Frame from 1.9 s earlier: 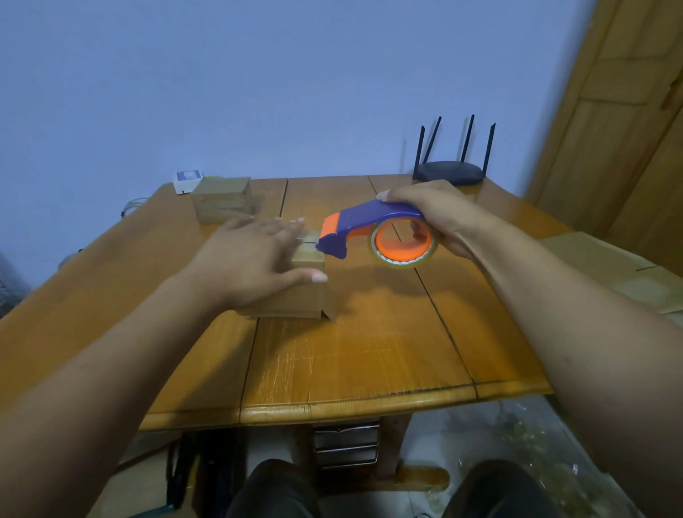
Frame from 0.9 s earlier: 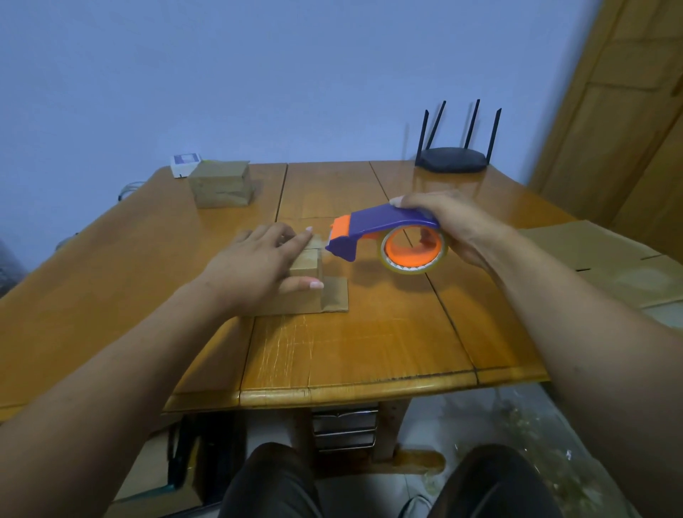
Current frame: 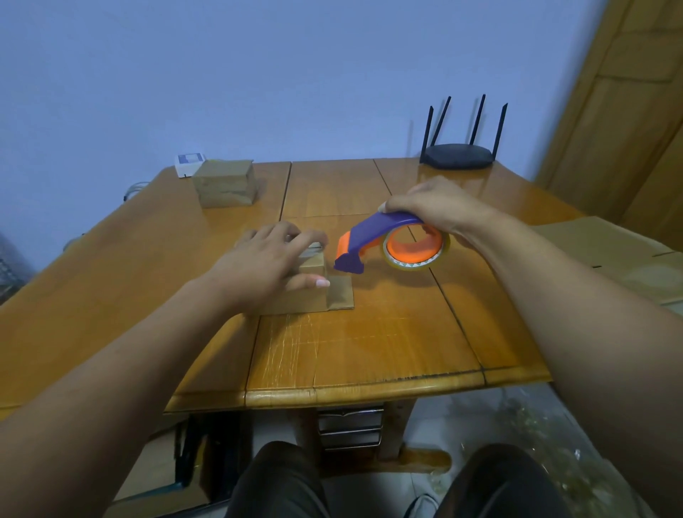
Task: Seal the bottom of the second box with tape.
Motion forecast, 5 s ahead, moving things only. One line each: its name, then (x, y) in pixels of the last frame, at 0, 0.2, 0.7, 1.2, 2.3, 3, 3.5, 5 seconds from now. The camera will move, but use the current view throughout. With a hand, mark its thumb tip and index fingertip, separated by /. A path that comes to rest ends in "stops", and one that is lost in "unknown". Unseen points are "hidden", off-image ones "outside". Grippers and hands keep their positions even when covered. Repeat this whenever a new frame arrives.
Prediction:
purple and orange tape dispenser: (393, 238) (376, 235) (373, 234) (367, 247) (364, 254) stops
small taped cardboard box: (288, 280) (288, 280) (284, 267) (289, 257) (286, 256) (285, 257) (286, 252) (278, 182)
left hand: (327, 279)/(324, 243) (328, 280)/(322, 247) (325, 266)/(325, 235) (335, 270)/(324, 245) (243, 241)/(244, 237) (272, 238)/(249, 243) (232, 243)/(260, 250) (255, 199)/(252, 182)
right hand: (379, 205)/(395, 225) (360, 205)/(382, 207) (359, 208)/(378, 219) (351, 251)/(371, 258) (315, 232)/(315, 259) (287, 232)/(316, 261) (324, 229)/(318, 255) (292, 172)/(305, 178)

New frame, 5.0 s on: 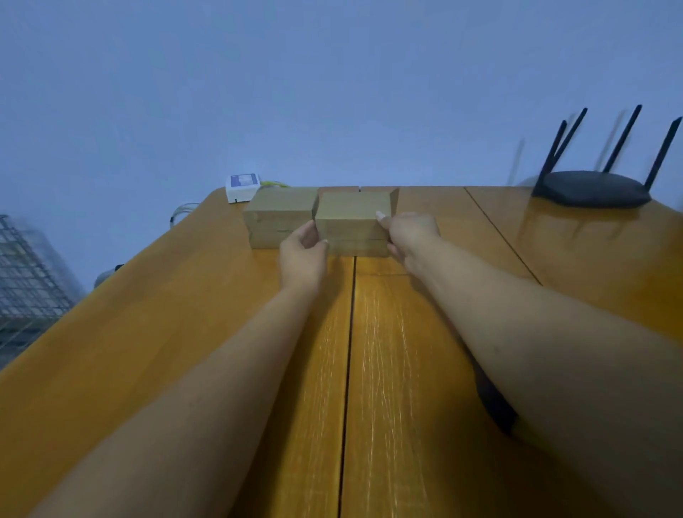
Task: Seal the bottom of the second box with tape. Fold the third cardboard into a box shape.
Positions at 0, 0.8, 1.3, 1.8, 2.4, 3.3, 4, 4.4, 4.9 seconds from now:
foldable brown cardboard box: outside outside outside outside outside outside (573, 324) (423, 333) (415, 312)
left hand: (322, 246)/(320, 222) (337, 239)/(327, 215) (476, 290)/(494, 251) outside outside outside (584, 411)/(493, 318) (381, 432)/(296, 354) (367, 403)/(278, 327)
right hand: (375, 210)/(388, 217) (377, 222)/(390, 213) (505, 300)/(497, 261) outside outside outside outside (561, 444)/(646, 326) (529, 413)/(614, 310)

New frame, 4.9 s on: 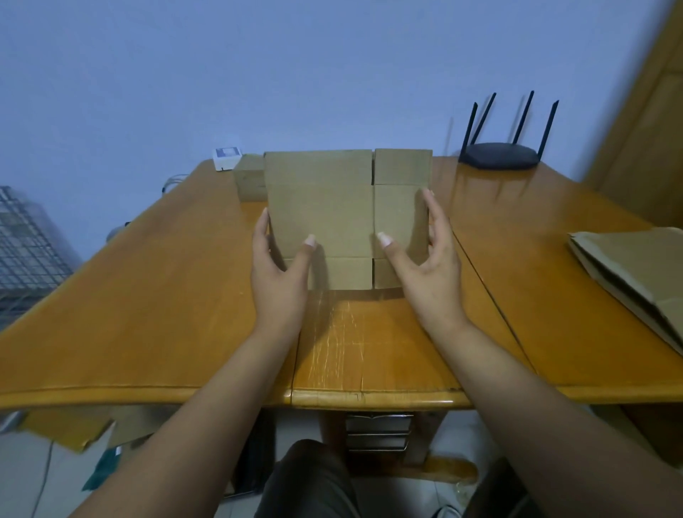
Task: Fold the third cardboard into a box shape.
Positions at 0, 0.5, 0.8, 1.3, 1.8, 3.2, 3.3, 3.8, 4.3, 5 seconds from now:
foldable brown cardboard box: (348, 219) (346, 223) (352, 233) (347, 242) (348, 242) (350, 244) (350, 245) (349, 245) (343, 245) (353, 252)
left hand: (311, 237)/(266, 210) (308, 230)/(273, 212) (309, 236)/(296, 221) (315, 237)/(292, 215) (282, 219)/(292, 202) (299, 185)/(310, 163) (311, 176)/(314, 172) (315, 173)/(306, 178) (303, 186)/(306, 201) (262, 178)/(317, 185)
right hand: (383, 235)/(425, 191) (380, 238)/(419, 197) (366, 249)/(409, 198) (370, 259)/(403, 202) (424, 204)/(393, 211) (369, 194)/(383, 183) (367, 194)/(382, 185) (374, 199)/(376, 182) (373, 202)/(382, 165) (382, 202)/(378, 175)

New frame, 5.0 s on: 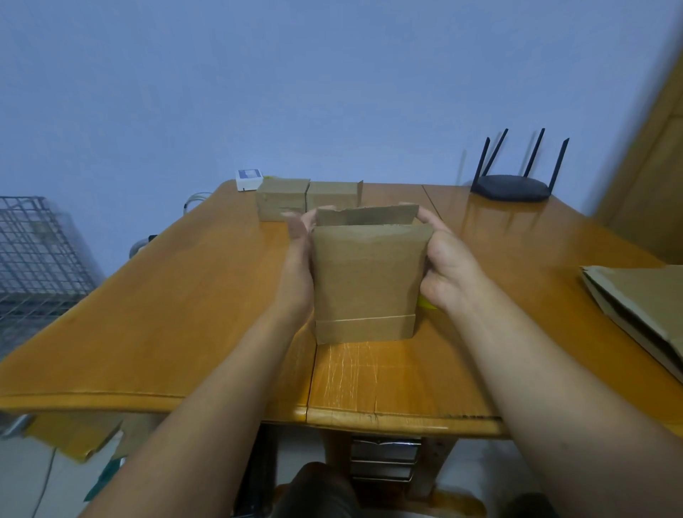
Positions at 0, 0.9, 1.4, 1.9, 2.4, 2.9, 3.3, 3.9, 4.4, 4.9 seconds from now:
purple and orange tape dispenser: (426, 303) (426, 303) (426, 303) (426, 303) (426, 303) (426, 303) (426, 303) (426, 303) (426, 303) (430, 261)
foldable brown cardboard box: (368, 276) (367, 283) (367, 283) (362, 281) (327, 265) (318, 281) (304, 261) (303, 259) (336, 266) (347, 265)
left hand: (295, 207)/(340, 213) (325, 238)/(337, 240) (322, 238)/(337, 239) (340, 256)/(331, 229) (384, 248)/(380, 223) (389, 244)/(367, 237) (364, 244)/(361, 218) (360, 220)/(357, 216) (396, 229)/(394, 220) (403, 235)/(397, 237)
right hand: (400, 231)/(397, 205) (402, 235)/(398, 228) (404, 228)/(404, 211) (404, 231)/(402, 216) (377, 268)/(364, 240) (346, 277)/(360, 259) (336, 281)/(359, 251) (327, 272)/(350, 245) (354, 268)/(395, 231) (414, 262)/(424, 259)

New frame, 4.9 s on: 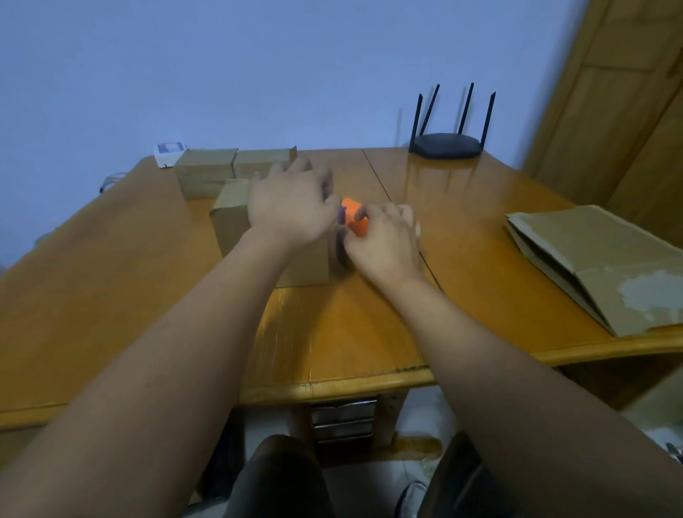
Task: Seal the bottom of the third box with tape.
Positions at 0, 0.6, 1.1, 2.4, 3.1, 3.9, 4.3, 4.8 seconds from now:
purple and orange tape dispenser: (357, 222) (373, 203) (395, 175) (338, 187) (348, 184) (351, 182) (352, 183) (360, 182)
foldable brown cardboard box: (273, 235) (273, 232) (279, 235) (259, 240) (267, 243) stops
left hand: (328, 197)/(323, 200) (325, 189)/(324, 198) (343, 195)/(321, 158) (246, 191)/(240, 143) (281, 199)/(266, 160) (281, 201)/(290, 186) (287, 198)/(288, 186) (284, 196)/(295, 178)
right hand: (344, 225)/(356, 222) (380, 180)/(388, 205) (420, 135)/(407, 153) (370, 151)/(350, 174) (375, 147)/(359, 169) (382, 145)/(363, 161) (369, 136)/(358, 165) (370, 147)/(371, 162)

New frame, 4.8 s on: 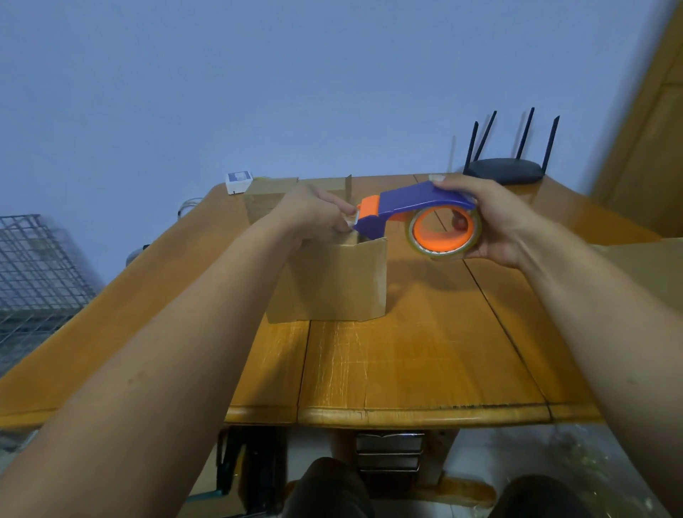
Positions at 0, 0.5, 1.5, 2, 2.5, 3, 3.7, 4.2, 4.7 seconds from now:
purple and orange tape dispenser: (420, 216) (442, 217) (446, 214) (446, 214) (446, 190) (438, 189) (363, 193) (340, 201) (343, 208)
foldable brown cardboard box: (328, 273) (330, 275) (330, 273) (319, 274) (369, 248) (393, 267) (341, 278) (328, 280) (324, 284)
left hand: (346, 227)/(356, 211) (348, 223)/(358, 213) (369, 219)/(382, 219) (370, 250)/(371, 227) (372, 214)/(360, 191) (379, 222)/(359, 203) (303, 226)/(296, 223) (285, 238)/(285, 243) (288, 242)/(291, 248)
right hand: (431, 183)/(431, 197) (449, 183)/(451, 201) (458, 172)/(454, 190) (459, 175)/(455, 195) (464, 145)/(463, 166) (450, 140)/(446, 167) (362, 141)/(367, 169) (338, 155)/(353, 186) (340, 161)/(354, 190)

